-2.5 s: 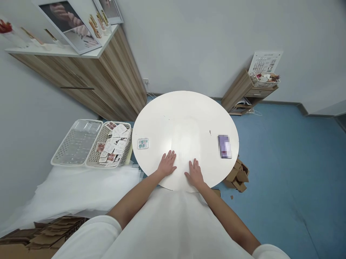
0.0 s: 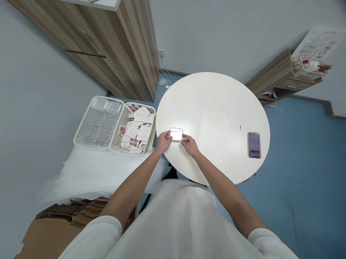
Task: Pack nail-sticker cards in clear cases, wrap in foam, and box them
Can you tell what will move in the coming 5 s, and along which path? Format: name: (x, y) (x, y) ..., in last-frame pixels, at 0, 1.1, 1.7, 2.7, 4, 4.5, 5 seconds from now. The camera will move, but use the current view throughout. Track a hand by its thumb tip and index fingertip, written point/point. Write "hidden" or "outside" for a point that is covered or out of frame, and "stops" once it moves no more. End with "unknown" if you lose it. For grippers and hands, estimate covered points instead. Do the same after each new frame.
clear case with nail-sticker card: (176, 135) (213, 158) (214, 158) (214, 158) hidden hidden hidden
white foam sheet: (211, 141) (211, 141) (210, 145) (211, 146) (212, 152) (210, 148) (206, 147)
left hand: (171, 138)/(170, 131) (208, 164)/(207, 155) (204, 169)/(204, 161) (200, 159)/(199, 161) (210, 172)/(210, 167) (207, 158)/(204, 161) (197, 157)/(196, 157)
right hand: (182, 143)/(183, 135) (219, 168)/(216, 158) (215, 174)/(214, 171) (225, 164)/(223, 166) (218, 174)/(217, 170) (221, 159)/(217, 157) (219, 156)/(219, 157)

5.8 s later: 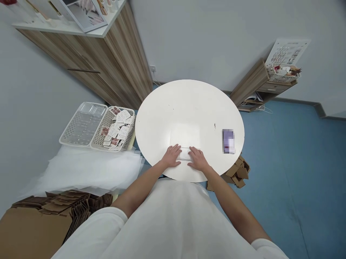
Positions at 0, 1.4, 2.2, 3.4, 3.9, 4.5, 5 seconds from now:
left hand: (180, 162)/(182, 153) (175, 152)/(170, 154) (184, 169)/(188, 157) (184, 168)/(190, 158) (177, 166)/(171, 155) (176, 158)/(175, 158) (184, 159)/(185, 161)
right hand: (189, 163)/(188, 155) (198, 153)/(197, 153) (195, 158)/(200, 154) (192, 157)/(189, 154) (189, 160)/(191, 151) (187, 163)/(188, 153) (186, 163)/(186, 154)

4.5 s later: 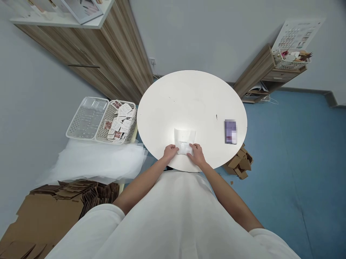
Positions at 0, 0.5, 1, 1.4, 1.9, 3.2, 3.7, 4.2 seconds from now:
white foam sheet: (184, 142) (187, 142) (187, 142) (187, 143) (186, 149) (176, 141) (149, 127) (145, 119)
left hand: (178, 149)/(177, 149) (186, 150)/(187, 152) (185, 152)/(187, 144) (186, 153)/(186, 143) (183, 156)/(184, 152) (171, 146)/(170, 142) (147, 133)/(144, 128) (144, 130)/(140, 122)
right hand: (189, 154)/(190, 145) (187, 154)/(188, 146) (190, 149)/(190, 146) (188, 156)/(185, 149) (188, 156)/(187, 152) (181, 148)/(181, 141) (149, 133)/(154, 127) (144, 125)/(150, 120)

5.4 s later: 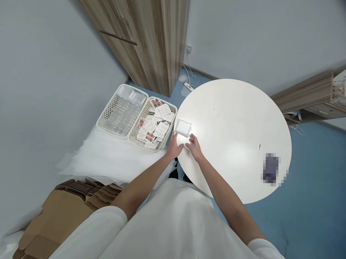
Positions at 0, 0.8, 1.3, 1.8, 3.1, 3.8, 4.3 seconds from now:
brown cardboard mailer box: (57, 222) (57, 222) (57, 222) (84, 219) (79, 223) (68, 242) (97, 225)
left hand: (182, 144)/(178, 133) (179, 187)/(176, 179) (144, 217)/(140, 204) (111, 235)/(106, 232) outside outside outside
right hand: (187, 143)/(192, 134) (193, 171)/(189, 166) (150, 197)/(149, 187) (105, 223)/(95, 220) (95, 233)/(96, 233) (63, 233)/(77, 207) (78, 237)/(90, 220)

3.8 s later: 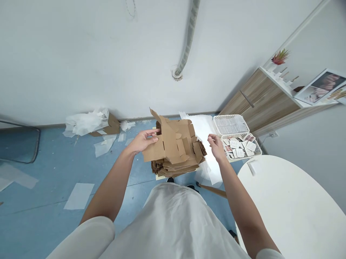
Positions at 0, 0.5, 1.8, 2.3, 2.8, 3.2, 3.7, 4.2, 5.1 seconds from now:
brown cardboard mailer box: (169, 142) (195, 151) (272, 237) (276, 236) (268, 231) (272, 229) (274, 232) (271, 228) (270, 229)
left hand: (160, 139)/(160, 131) (185, 145)/(188, 132) (263, 213)/(262, 210) (265, 219)/(274, 213) (251, 225)/(257, 230) (257, 231)/(274, 228) (257, 230)/(274, 226) (256, 227)/(271, 214) (259, 218)/(261, 215)
right hand: (208, 138)/(208, 136) (213, 145)/(212, 146) outside outside (297, 258)/(294, 253) outside/(293, 252) (294, 258)/(306, 258) (261, 251)/(282, 239) (258, 246)/(281, 238)

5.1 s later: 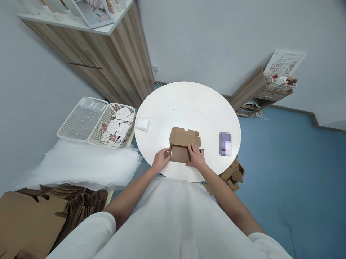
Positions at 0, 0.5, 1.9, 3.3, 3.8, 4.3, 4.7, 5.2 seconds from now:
brown cardboard mailer box: (184, 146) (181, 147) (183, 145) (185, 145) (187, 143) (187, 143) (193, 141) (194, 141)
left hand: (169, 156)/(170, 151) (170, 155)/(166, 149) (176, 162)/(176, 141) (179, 162)/(177, 142) (181, 161)/(177, 142) (179, 157)/(175, 147) (185, 157)/(180, 147) (176, 155)/(172, 148)
right hand: (186, 165)/(188, 145) (184, 168)/(186, 147) (188, 162)/(192, 144) (196, 155)/(197, 153) (195, 154)/(197, 153) (201, 152)/(197, 153) (207, 153)/(204, 151) (208, 159)/(212, 153)

